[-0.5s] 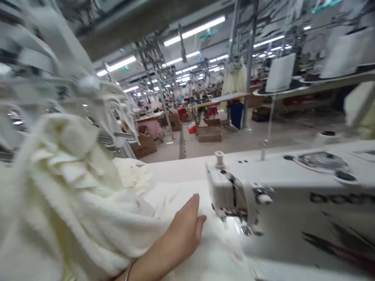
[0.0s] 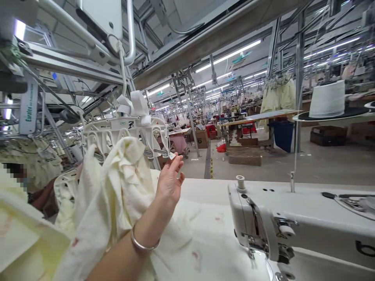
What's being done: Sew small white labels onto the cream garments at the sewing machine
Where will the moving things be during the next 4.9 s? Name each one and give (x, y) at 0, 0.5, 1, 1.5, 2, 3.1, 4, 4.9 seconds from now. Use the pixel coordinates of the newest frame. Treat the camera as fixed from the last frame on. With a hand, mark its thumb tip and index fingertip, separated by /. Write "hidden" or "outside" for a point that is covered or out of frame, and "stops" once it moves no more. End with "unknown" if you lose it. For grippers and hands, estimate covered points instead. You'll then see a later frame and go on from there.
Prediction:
cream garment with pink print: (170, 238) (170, 238) (170, 238) (189, 248) (193, 254) (193, 255) (192, 260) (194, 256)
small white label: (173, 156) outside outside (250, 263) outside outside stops
left hand: (178, 156)/(176, 153) outside outside (234, 261)/(238, 267) (257, 276)/outside outside outside outside

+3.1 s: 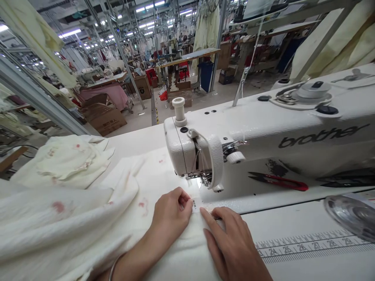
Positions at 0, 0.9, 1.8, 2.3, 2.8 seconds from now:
cream garment with pink print: (132, 222) (126, 237) (131, 226) (132, 226) (132, 211)
small white label: (195, 205) (195, 208) (195, 205) (195, 207) (186, 188)
left hand: (189, 201)/(189, 204) (189, 243)/(198, 218) (192, 239)/(199, 212) (192, 237)/(200, 213) (183, 216)/(189, 196)
right hand: (211, 230)/(201, 209) (211, 232)/(201, 212) (211, 230)/(202, 210) (217, 216)/(203, 200) unknown

